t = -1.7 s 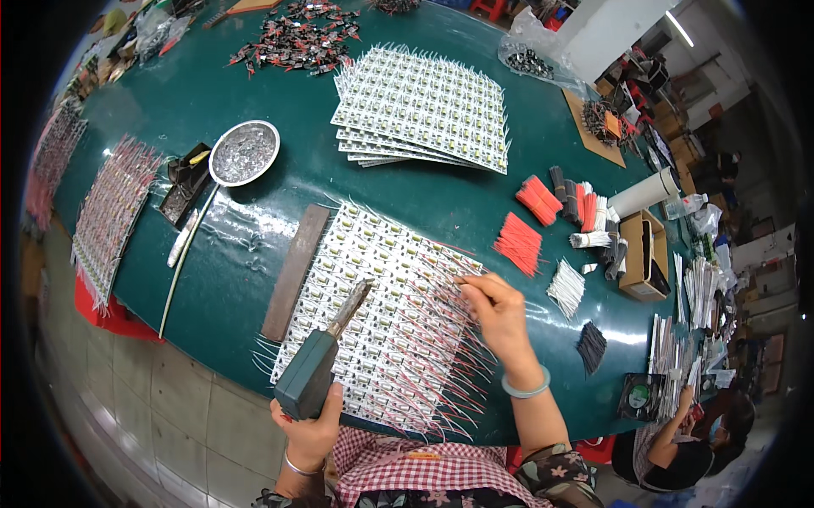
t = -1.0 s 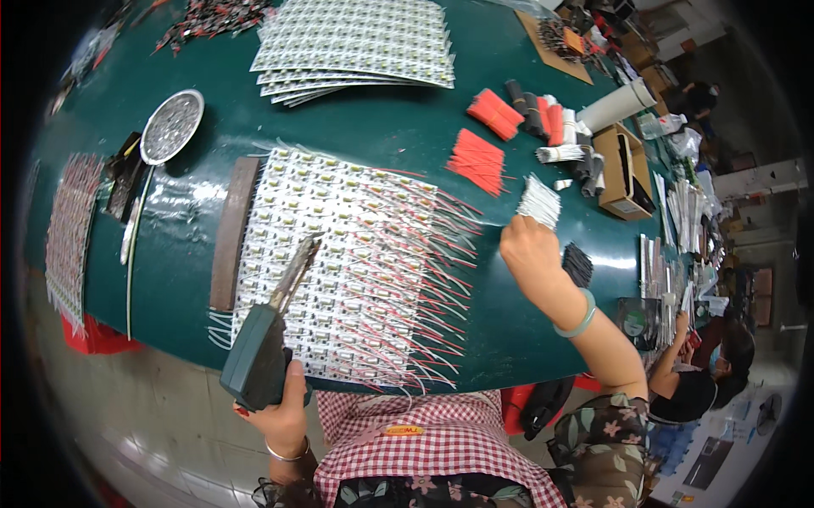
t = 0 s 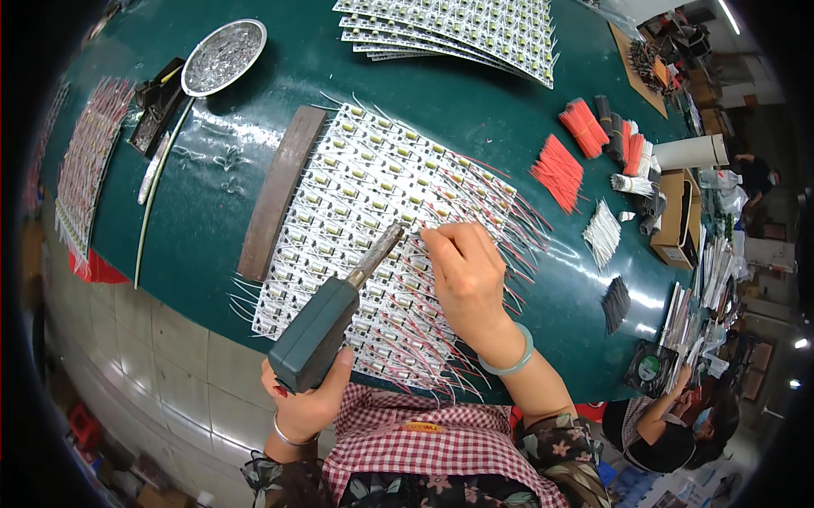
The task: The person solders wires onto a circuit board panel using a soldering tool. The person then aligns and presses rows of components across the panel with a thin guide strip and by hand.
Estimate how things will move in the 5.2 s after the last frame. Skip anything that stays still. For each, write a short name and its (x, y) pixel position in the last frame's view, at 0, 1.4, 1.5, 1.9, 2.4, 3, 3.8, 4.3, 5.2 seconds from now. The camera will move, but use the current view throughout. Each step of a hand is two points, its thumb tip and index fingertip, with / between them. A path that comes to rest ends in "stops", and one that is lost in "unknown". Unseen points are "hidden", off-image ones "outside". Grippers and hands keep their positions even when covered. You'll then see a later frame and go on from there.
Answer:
dark green soldering gun: (328, 312) (326, 315) (326, 316) (318, 322) (336, 323) (343, 322) (335, 329) (329, 333) (323, 339)
left hand: (345, 354)/(325, 334) (341, 356)/(324, 337) (343, 358)/(326, 340) (336, 361)/(316, 344) (344, 366)/(331, 349) (345, 363)/(333, 349) (341, 370)/(328, 357) (336, 375)/(324, 356) (336, 380)/(322, 360)
right hand: (439, 254)/(429, 232) (433, 252)/(426, 232) (435, 251)/(427, 232) (437, 266)/(428, 244) (429, 274)/(419, 248) (426, 273)/(419, 250) (426, 270)/(421, 247) (426, 269)/(420, 248) (420, 279)/(412, 270)

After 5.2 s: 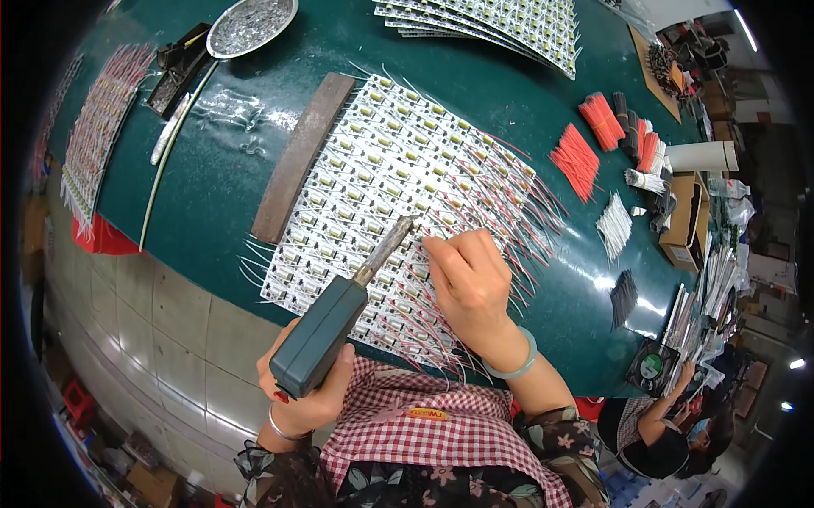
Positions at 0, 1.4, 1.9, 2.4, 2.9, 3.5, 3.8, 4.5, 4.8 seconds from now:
dark green soldering gun: (334, 309) (338, 330) (342, 323) (357, 317) (353, 321) (334, 330) (341, 333) (339, 336) (324, 341)
left hand: (345, 353)/(331, 330) (347, 366)/(340, 353) (349, 366)/(338, 343) (356, 355)/(347, 342) (357, 360)/(346, 347) (345, 371)/(336, 349) (348, 374)/(337, 355) (349, 375)/(339, 363) (341, 379)/(330, 359)
right hand: (437, 254)/(431, 243) (435, 252)/(429, 240) (444, 262)/(431, 240) (437, 254)/(430, 241) (443, 260)/(432, 237) (433, 271)/(426, 256) stops

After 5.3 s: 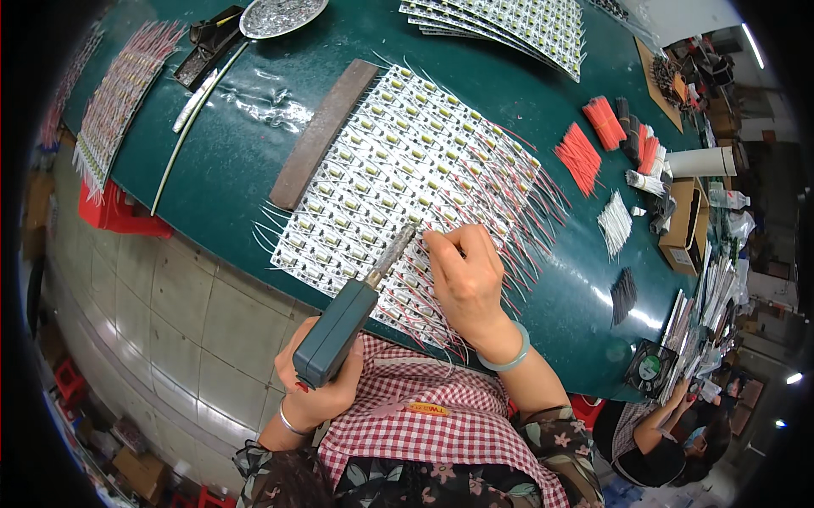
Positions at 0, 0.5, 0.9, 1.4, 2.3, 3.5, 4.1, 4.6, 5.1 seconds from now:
dark green soldering gun: (348, 307) (357, 307) (343, 309) (338, 310) (337, 313) (354, 308) (349, 310) (338, 308) (323, 315)

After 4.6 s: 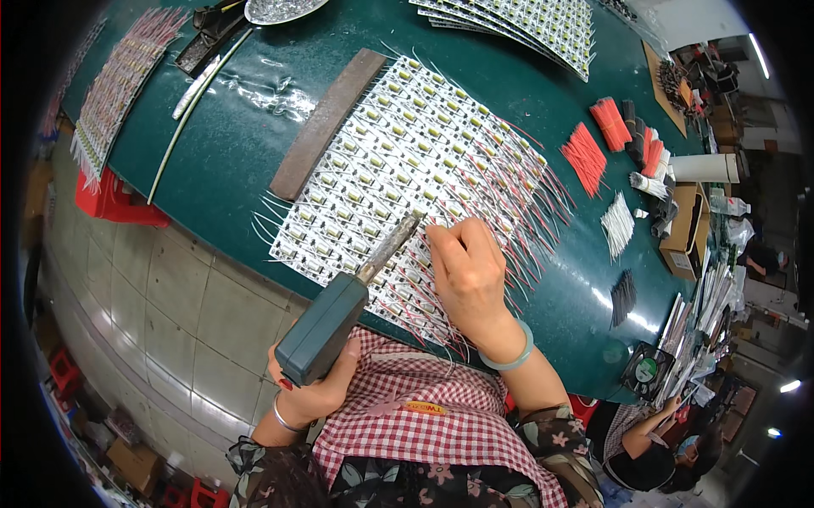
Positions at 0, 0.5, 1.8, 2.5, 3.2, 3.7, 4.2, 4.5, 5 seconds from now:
dark green soldering gun: (337, 302) (322, 309) (335, 315) (344, 319) (331, 326) (334, 331) (337, 333) (333, 336) (328, 335)
left hand: (353, 348)/(344, 327) (346, 350)/(333, 330) (344, 356)/(335, 334) (347, 354)/(338, 343) (337, 366)/(329, 347) (339, 370)/(330, 355) (342, 364)/(332, 353) (340, 365)/(332, 355) (337, 375)/(328, 357)
right hand: (440, 245)/(434, 229) (440, 248)/(436, 236) (430, 255)/(427, 243) (433, 260)/(428, 244) (426, 269)/(423, 259) (417, 273)/(415, 263) (419, 272)/(417, 261) stops

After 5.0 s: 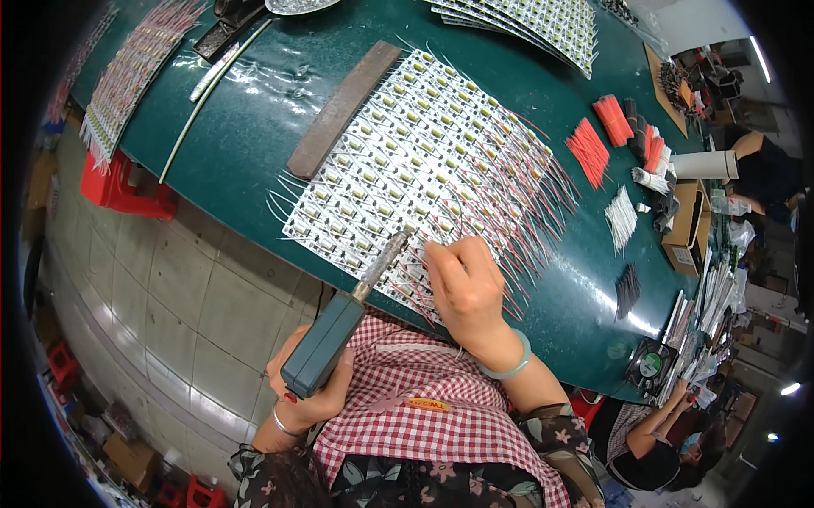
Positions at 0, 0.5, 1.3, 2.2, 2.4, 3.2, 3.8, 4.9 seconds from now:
dark green soldering gun: (336, 319) (325, 328) (338, 331) (304, 300) (298, 294) (320, 318) (320, 335) (332, 341)
small bunch of thin black wires: hidden hidden hidden hidden (620, 280) (627, 281) (406, 273) (404, 267)
left hand: (344, 360)/(336, 341) (335, 361)/(326, 343) (343, 361)/(333, 350) (319, 334)/(308, 305) (315, 327)/(301, 302) (332, 350)/(321, 329) (332, 369)/(322, 353) (333, 370)/(323, 358)
right hand: (433, 258)/(433, 247) (424, 279)/(426, 268) (416, 269)/(417, 262) (605, 264)/(608, 260) (609, 289)/(616, 283) (632, 282)/(633, 280) (410, 284)/(409, 280) (409, 280)/(410, 274)

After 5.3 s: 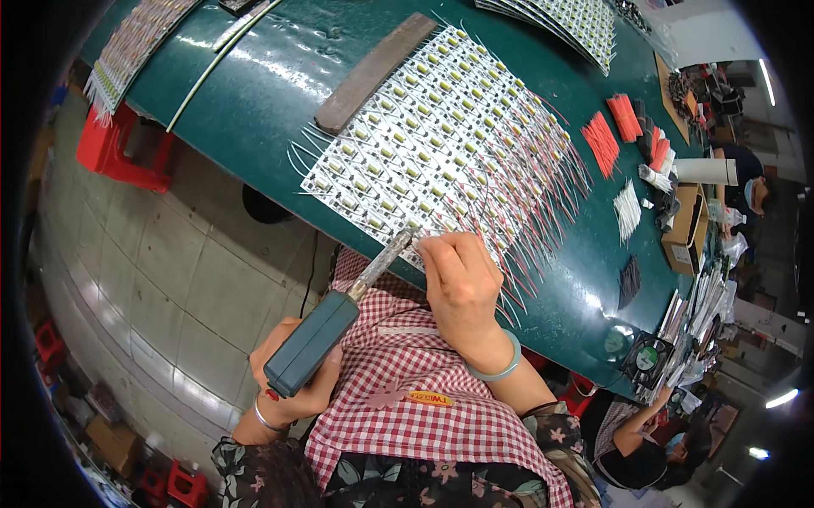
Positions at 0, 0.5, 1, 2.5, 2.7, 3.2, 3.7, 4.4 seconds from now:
dark green soldering gun: (328, 319) (334, 315) (344, 311) (326, 321) (328, 324) (332, 326) (321, 330) (328, 330)
small bunch of thin black wires: (422, 236) (422, 236) (422, 236) (421, 254) (413, 253) stops
right hand: (429, 250)/(429, 245) (427, 251)/(430, 243) (427, 250)/(429, 243) (431, 261)/(435, 255) (418, 264)/(422, 257) stops

